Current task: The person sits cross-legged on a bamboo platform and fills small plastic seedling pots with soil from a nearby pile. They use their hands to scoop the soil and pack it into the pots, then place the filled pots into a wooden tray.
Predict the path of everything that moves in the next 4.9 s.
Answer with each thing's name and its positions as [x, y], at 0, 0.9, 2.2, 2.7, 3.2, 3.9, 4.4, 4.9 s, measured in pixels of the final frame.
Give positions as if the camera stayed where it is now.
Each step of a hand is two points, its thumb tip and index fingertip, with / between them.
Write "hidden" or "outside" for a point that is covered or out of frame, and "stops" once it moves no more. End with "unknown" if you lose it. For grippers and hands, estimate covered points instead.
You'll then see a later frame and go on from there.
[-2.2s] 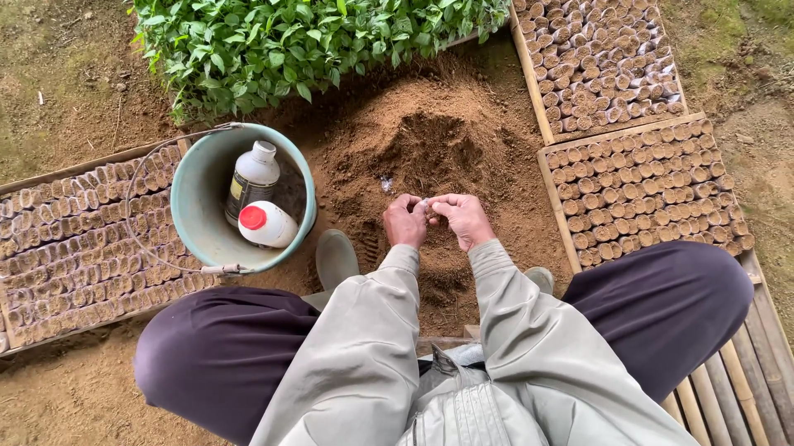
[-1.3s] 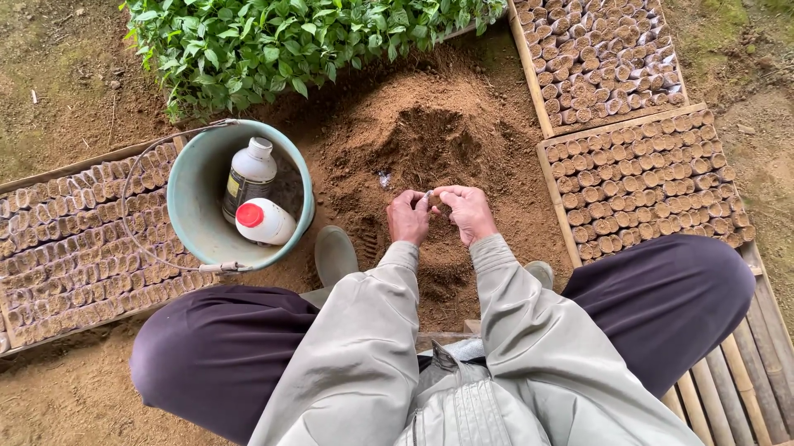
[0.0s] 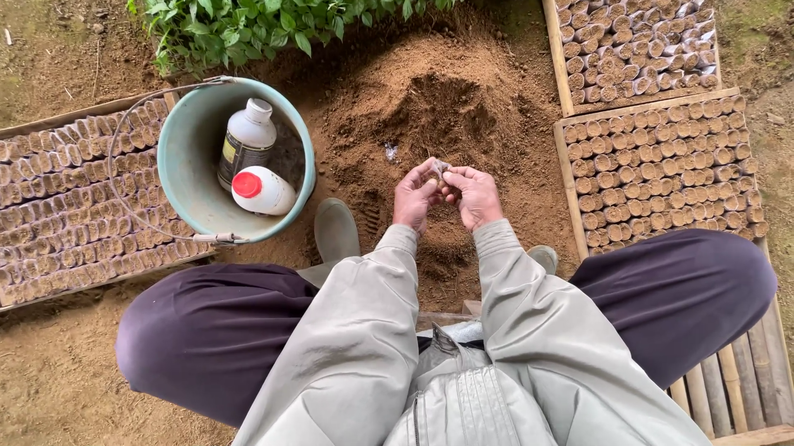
left hand: [436, 182]/[435, 160] [435, 174]/[443, 174] [432, 166]/[433, 160] [447, 175]/[440, 168] [433, 177]/[434, 174] [437, 180]/[438, 179] stops

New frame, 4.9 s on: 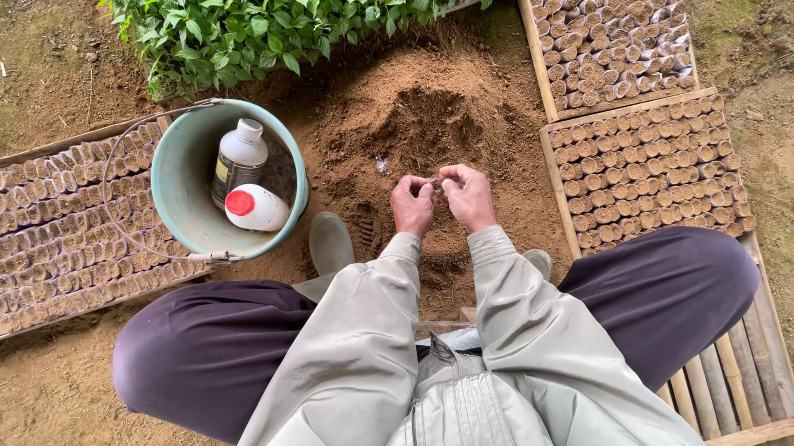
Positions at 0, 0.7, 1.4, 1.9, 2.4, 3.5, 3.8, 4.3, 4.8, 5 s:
small clear plastic seedling pot: [434, 182] [429, 184] [404, 185] [392, 175] [399, 170] [421, 179] stops
left hand: [429, 187]/[430, 186] [425, 185]/[426, 184] [395, 181]/[398, 176] [384, 174]/[386, 166] [388, 168]/[391, 162] [410, 176]/[415, 170] stops
right hand: [447, 182]/[440, 171] [439, 191]/[433, 187] [416, 189]/[414, 185] [398, 152]/[407, 123] [425, 185]/[424, 178] [438, 166]/[435, 165] [434, 170]/[428, 164] [439, 172]/[431, 163] [437, 177]/[428, 164] [437, 186]/[426, 176]

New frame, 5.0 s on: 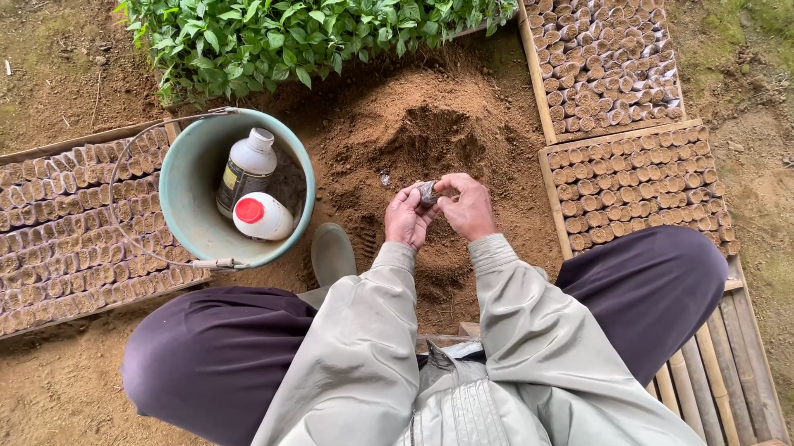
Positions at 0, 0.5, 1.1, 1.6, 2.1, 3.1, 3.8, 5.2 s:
left hand: [416, 189]/[421, 184] [418, 188]/[421, 184] [430, 193]/[429, 191] [405, 189]/[410, 181] [403, 182]/[408, 170] [417, 185]/[423, 175] [420, 187]/[425, 181] [417, 189]/[421, 183]
right hand: [445, 200]/[435, 190] [427, 208]/[431, 207] [430, 206]/[433, 206] [433, 185]/[437, 186] [415, 210]/[428, 200] [450, 181]/[448, 172] [450, 181]/[446, 173] [434, 214]/[425, 199]

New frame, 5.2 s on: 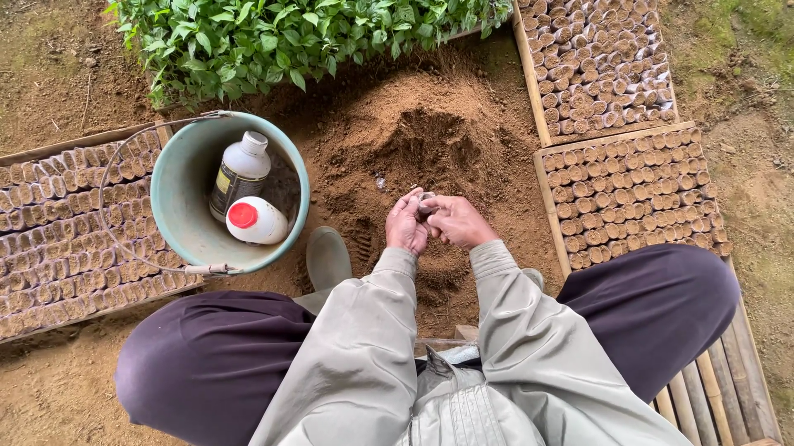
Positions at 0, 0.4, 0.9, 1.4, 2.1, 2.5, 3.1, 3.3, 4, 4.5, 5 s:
small clear plastic seedling pot: [424, 203] [422, 202] [422, 201] [427, 200] [422, 202] [424, 196] [421, 198] [422, 195] [404, 192] [402, 202] [401, 192]
left hand: [413, 195]/[417, 189] [411, 194]/[415, 188] [410, 196]/[414, 187] [418, 193]/[417, 179] [413, 196]/[413, 185] [416, 196]/[413, 187] [414, 194]/[412, 187] [414, 195]/[412, 187] [399, 191]/[399, 182] [394, 195]/[394, 188] [393, 190]/[398, 177]
right hand: [431, 220]/[421, 205] [434, 217]/[424, 207] [432, 218]/[422, 193] [428, 211]/[426, 207] [434, 207]/[431, 202] [425, 217]/[426, 183] [423, 218]/[421, 190] [430, 213]/[432, 179] [437, 216]/[433, 217] [417, 216]/[414, 213] [416, 230]/[416, 224]

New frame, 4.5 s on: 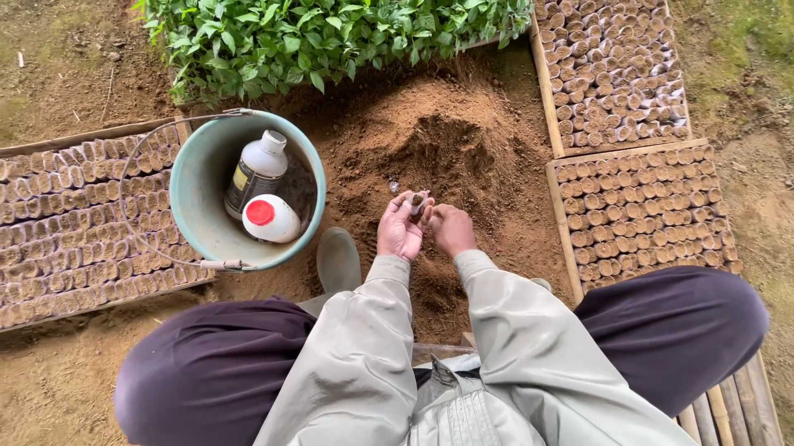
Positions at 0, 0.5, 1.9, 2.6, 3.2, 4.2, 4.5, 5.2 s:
small clear plastic seedling pot: [417, 206] [417, 196] [435, 195] [436, 195] [432, 198] [416, 195] [415, 189] [424, 194]
left hand: [409, 199]/[409, 191] [408, 193]/[414, 181] [429, 193]/[430, 183] [429, 192]/[432, 181] [427, 194]/[429, 185] [407, 189]/[416, 177] [404, 186]/[413, 176] [413, 187]/[422, 178]
right hand: [429, 221]/[427, 217] [427, 234]/[426, 229] [454, 188]/[446, 184] [458, 188]/[450, 182] [438, 206]/[435, 202] [433, 178]/[440, 155] [426, 203]/[422, 200] [431, 241]/[433, 240]

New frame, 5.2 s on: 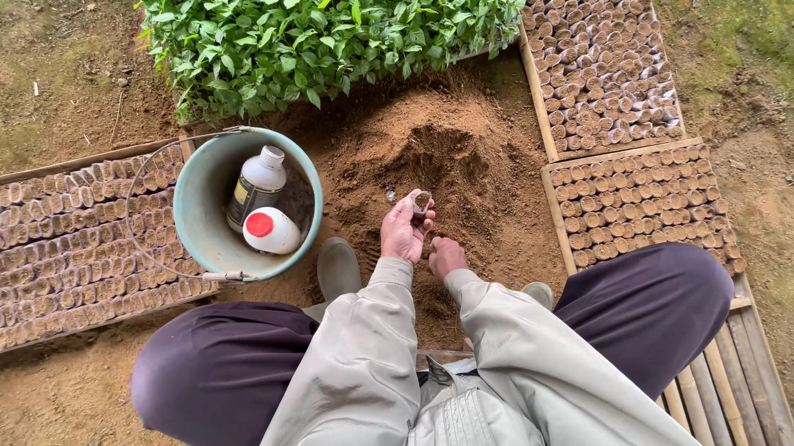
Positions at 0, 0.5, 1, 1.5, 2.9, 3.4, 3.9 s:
right hand: [431, 252]/[433, 250] [455, 200]/[453, 196] [453, 196]/[446, 193] [453, 200]/[448, 191] [462, 185]/[461, 186] [430, 247]/[427, 234] [451, 225]/[452, 220]

